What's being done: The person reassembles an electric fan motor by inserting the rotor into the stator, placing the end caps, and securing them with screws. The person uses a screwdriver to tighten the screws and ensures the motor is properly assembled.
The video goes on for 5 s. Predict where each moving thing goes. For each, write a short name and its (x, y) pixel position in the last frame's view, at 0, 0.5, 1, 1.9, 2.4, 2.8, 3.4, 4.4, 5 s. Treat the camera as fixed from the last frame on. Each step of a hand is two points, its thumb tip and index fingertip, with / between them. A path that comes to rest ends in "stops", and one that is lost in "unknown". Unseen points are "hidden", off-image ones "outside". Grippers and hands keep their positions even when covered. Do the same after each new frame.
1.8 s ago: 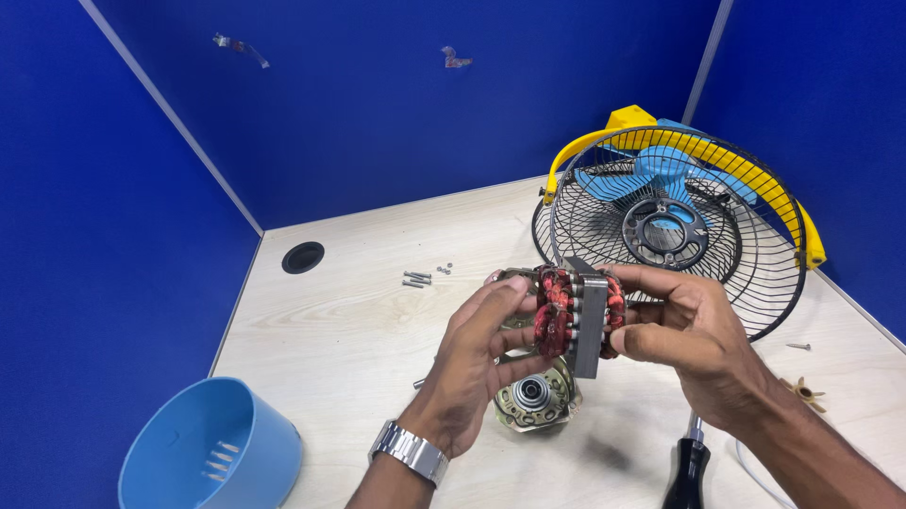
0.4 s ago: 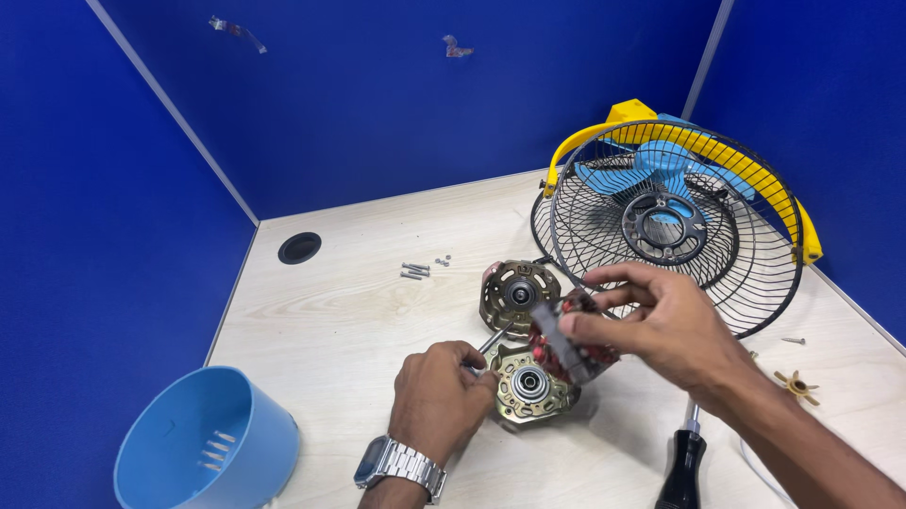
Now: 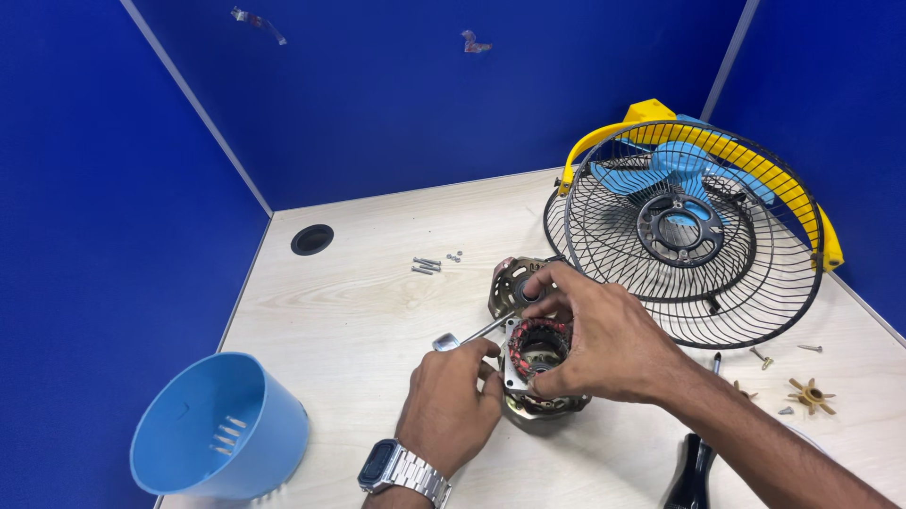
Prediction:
motor stator with red windings: (538, 353) (544, 368) (553, 366) (550, 356) (632, 314) (639, 305) (638, 330) (621, 350) (653, 327)
metal rotor with shaft: (447, 344) (485, 281) (485, 281) (485, 281) (503, 281) (471, 301) (611, 216) (652, 297) (630, 329)
shiny brass-colored motor end cap: (541, 400) (534, 400) (532, 398) (547, 394) (571, 387) stops
left hand: (494, 377)/(495, 354) (507, 390)/(509, 377) (510, 393)/(510, 389) (510, 391)/(510, 386) (500, 332)/(475, 318) (457, 329)/(466, 340) (622, 323)/(612, 308) (627, 328)/(625, 299) (663, 377)/(628, 288)
right hand: (541, 388)/(538, 293) (544, 404)/(533, 301) (555, 402)/(549, 308) (562, 391)/(562, 302) (658, 285)/(638, 306) (690, 277)/(645, 305) (666, 298)/(608, 327) (654, 301)/(600, 330) (665, 301)/(610, 322)

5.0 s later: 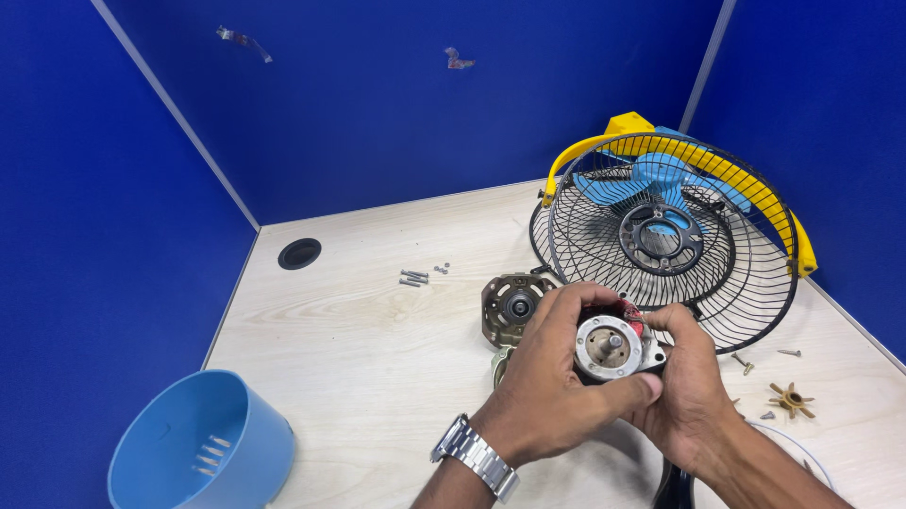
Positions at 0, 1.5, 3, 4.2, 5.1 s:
motor stator with red windings: (637, 339) (577, 305) (572, 329) (567, 318) (565, 336)
metal rotor with shaft: (609, 346) (530, 317) (550, 332) (556, 324) (522, 350)
left hand: (647, 390)/(612, 301) (620, 326)/(563, 279) (499, 290)/(572, 292) (624, 379)/(580, 299) (599, 361)/(593, 344)
right hand: (648, 314)/(596, 335) (642, 298)/(586, 323) (617, 336)/(578, 305) (615, 330)/(587, 350) (590, 333)/(576, 342)

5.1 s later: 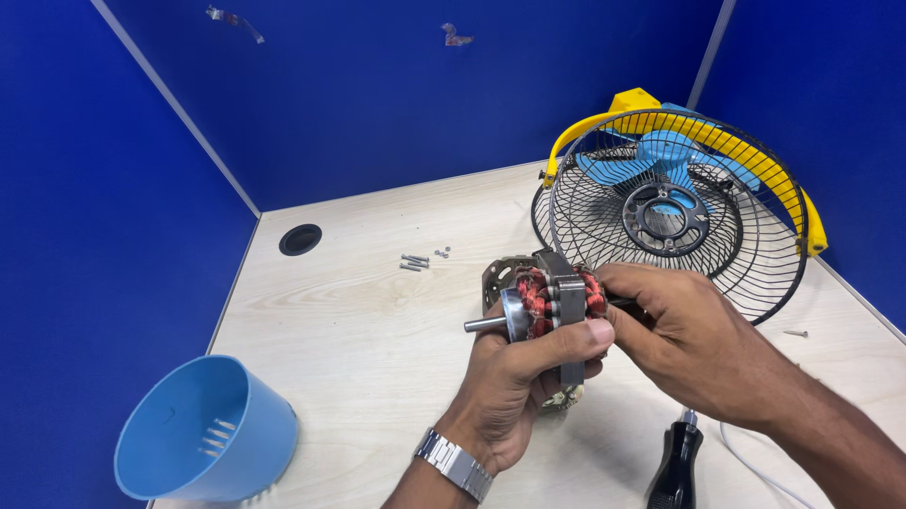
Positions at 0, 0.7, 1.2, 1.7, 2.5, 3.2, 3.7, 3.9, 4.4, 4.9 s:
motor stator with red windings: (565, 308) (532, 315) (505, 318) (529, 298) (525, 315) (513, 316) stops
metal rotor with shaft: (518, 314) (525, 320) (540, 302) (541, 297) (546, 304) (530, 309) (519, 310) stops
tan plastic star-shaped spacer: (795, 376) (795, 376) (795, 376) (795, 376) (795, 376) (785, 381) (607, 253) (601, 254) (586, 266) (614, 261)
left hand: (599, 332)/(593, 317) (556, 319)/(566, 304) (515, 301)/(547, 295) (549, 283)/(537, 248) (466, 282)/(545, 288) (487, 300)/(558, 288) (476, 301)/(551, 276) (476, 304)/(548, 278) (474, 305)/(547, 286) (473, 306)/(549, 290)
right hand: (590, 305)/(577, 315) (598, 315)/(580, 306) (606, 295)/(588, 285) (616, 279)/(598, 274) (610, 287)/(589, 288) (782, 401)/(792, 381) (626, 278)/(602, 225) (599, 291)/(589, 225) (602, 299)/(593, 249) (631, 293)/(616, 240)

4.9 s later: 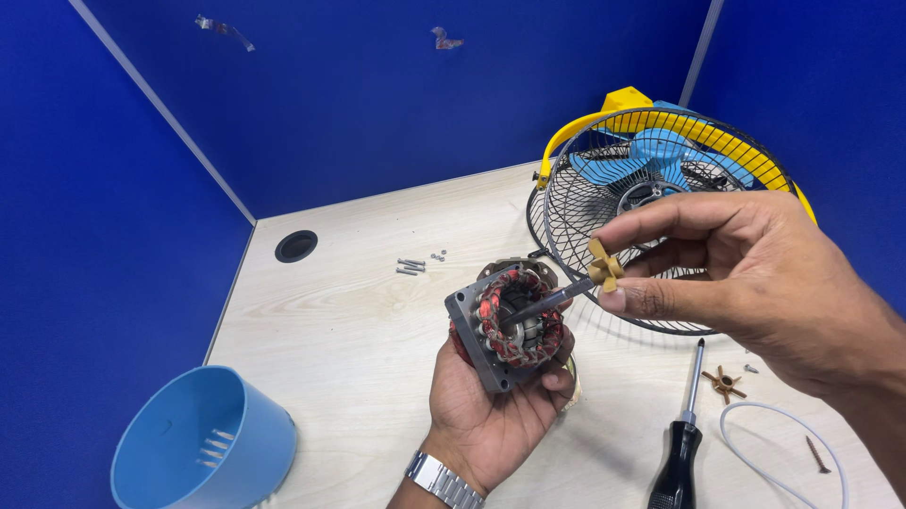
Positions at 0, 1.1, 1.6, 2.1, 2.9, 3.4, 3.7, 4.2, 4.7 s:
motor stator with red windings: (505, 324) (522, 320) (520, 328) (519, 325) (587, 365) (627, 351) (620, 375) (604, 373) (601, 373)
metal rotor with shaft: (515, 318) (552, 312) (557, 316) (551, 316) (573, 356) (612, 349) (625, 364) (640, 382) (638, 382)
tan plastic star-shaped spacer: (604, 266) (573, 305) (540, 322) hidden hidden hidden hidden hidden hidden
brown plastic star-shaped spacer: (725, 386) (725, 386) (725, 386) (725, 386) (699, 326) (660, 346) (660, 358) (683, 308) (693, 357)
left hand: (467, 312)/(542, 294) (485, 298)/(554, 290) (488, 310)/(559, 303) (482, 300)/(551, 297) (572, 328)/(564, 338) (656, 371)/(580, 348) (646, 414)/(592, 349) (632, 416)/(588, 352) (635, 417)/(577, 346)
right hand: (623, 297)/(607, 243) (572, 336)/(577, 297) (554, 333)/(540, 304) (637, 294)/(635, 281) (689, 348)/(704, 323) (653, 360)/(654, 335) (664, 382)/(657, 347) (680, 328)/(682, 301) (695, 373)/(693, 355)

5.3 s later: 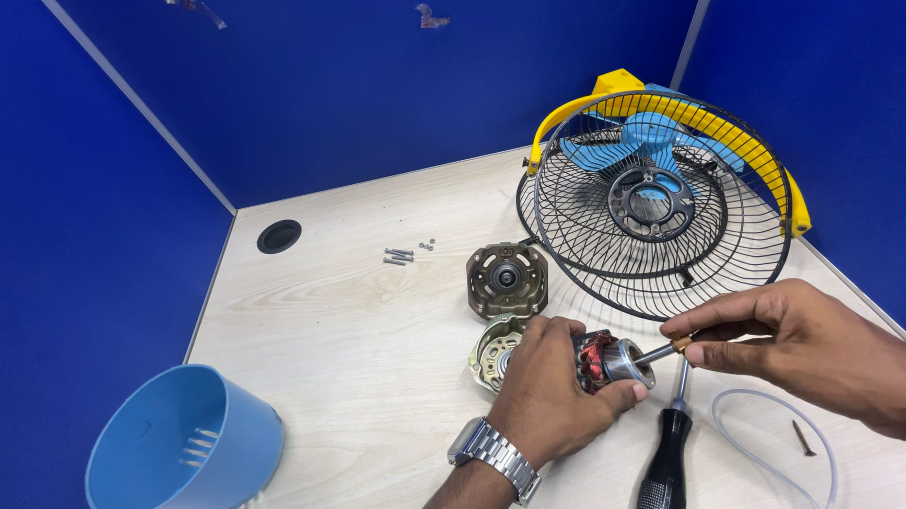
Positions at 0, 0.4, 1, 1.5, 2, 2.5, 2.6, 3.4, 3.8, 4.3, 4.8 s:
motor stator with red windings: (592, 361) (593, 359) (591, 357) (586, 358) (586, 369) (650, 331) (637, 316) (618, 318) (601, 322) (630, 310) (664, 308)
metal rotor with shaft: (627, 365) (618, 364) (614, 362) (617, 361) (617, 365) (693, 328) (687, 314) (659, 320) (647, 324) (665, 338) (685, 352)
shiny brass-colored motor end cap: (498, 353) (498, 353) (498, 353) (498, 353) (510, 360) (492, 350) (514, 344) (543, 342) (543, 341) (583, 320) (615, 306)
brown plastic star-shaped spacer: (681, 344) (649, 353) (629, 362) (631, 358) (631, 361) (646, 347) (650, 344) (676, 320) (661, 324) hidden hidden
left hand: (647, 395)/(575, 344) (639, 398)/(576, 333) (632, 396)/(573, 337) (613, 400)/(553, 323) (492, 337)/(451, 322) (478, 340)/(468, 346) (491, 334)/(490, 338) (539, 344)/(520, 343) (575, 359)/(548, 355) (608, 355)/(574, 306) (664, 379)/(587, 246)
right hand: (687, 350)/(676, 334) (656, 361)/(651, 344) (637, 372)/(630, 356) (636, 390)/(633, 334) (590, 420)/(599, 332) (659, 362)/(663, 299) (651, 356)/(652, 281) (624, 369)/(633, 274) (609, 379)/(622, 274) (630, 346)/(624, 295) (688, 303)/(642, 307)

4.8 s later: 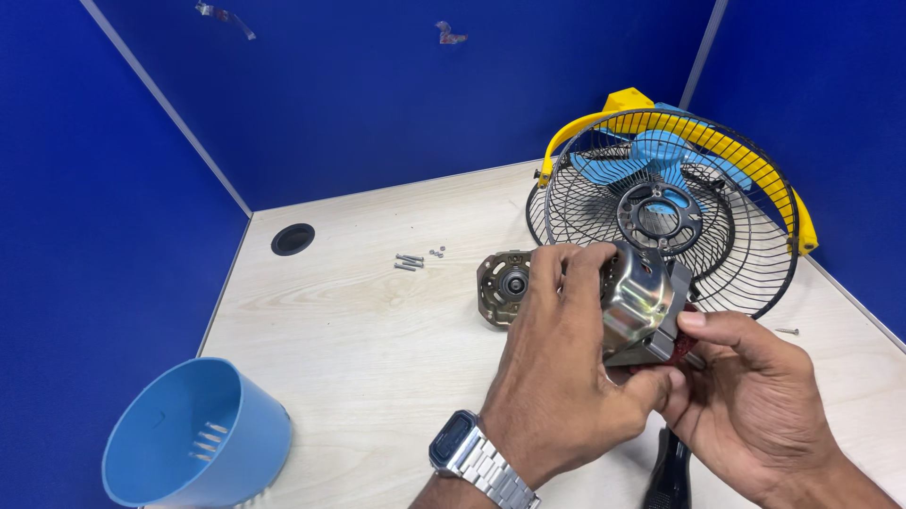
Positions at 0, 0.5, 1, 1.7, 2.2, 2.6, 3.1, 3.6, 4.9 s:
motor stator with red windings: (674, 317) (675, 314) (669, 322) (713, 308) (696, 303) (696, 307) (636, 307) (616, 345) (571, 366)
metal rotor with shaft: (694, 361) (558, 284) (560, 299) (558, 286) (557, 291) (557, 292) (693, 321) (672, 352) (567, 352)
shiny brass-colored motor end cap: (631, 300) (617, 302) (619, 311) (633, 290) (627, 294) (627, 297) (579, 316) (564, 351) (573, 410)
brown plastic star-shaped spacer: hidden hidden hidden hidden hidden hidden (715, 318) (688, 351) (566, 350)
left hand: (674, 380)/(601, 251) (620, 271)/(553, 259) (632, 344)/(590, 253) (677, 342)/(600, 200) (663, 348)/(597, 212) (669, 354)/(598, 214) (636, 406)/(581, 253) (623, 443)/(579, 288) (529, 338)/(539, 342)
right hand: (698, 312)/(652, 316) (705, 300)/(661, 275) (671, 303)/(637, 299) (706, 346)/(676, 228) (695, 324)/(658, 238) (695, 329)/(656, 243) (635, 384)/(645, 226) (634, 418)/(627, 248) (598, 315)/(605, 317)

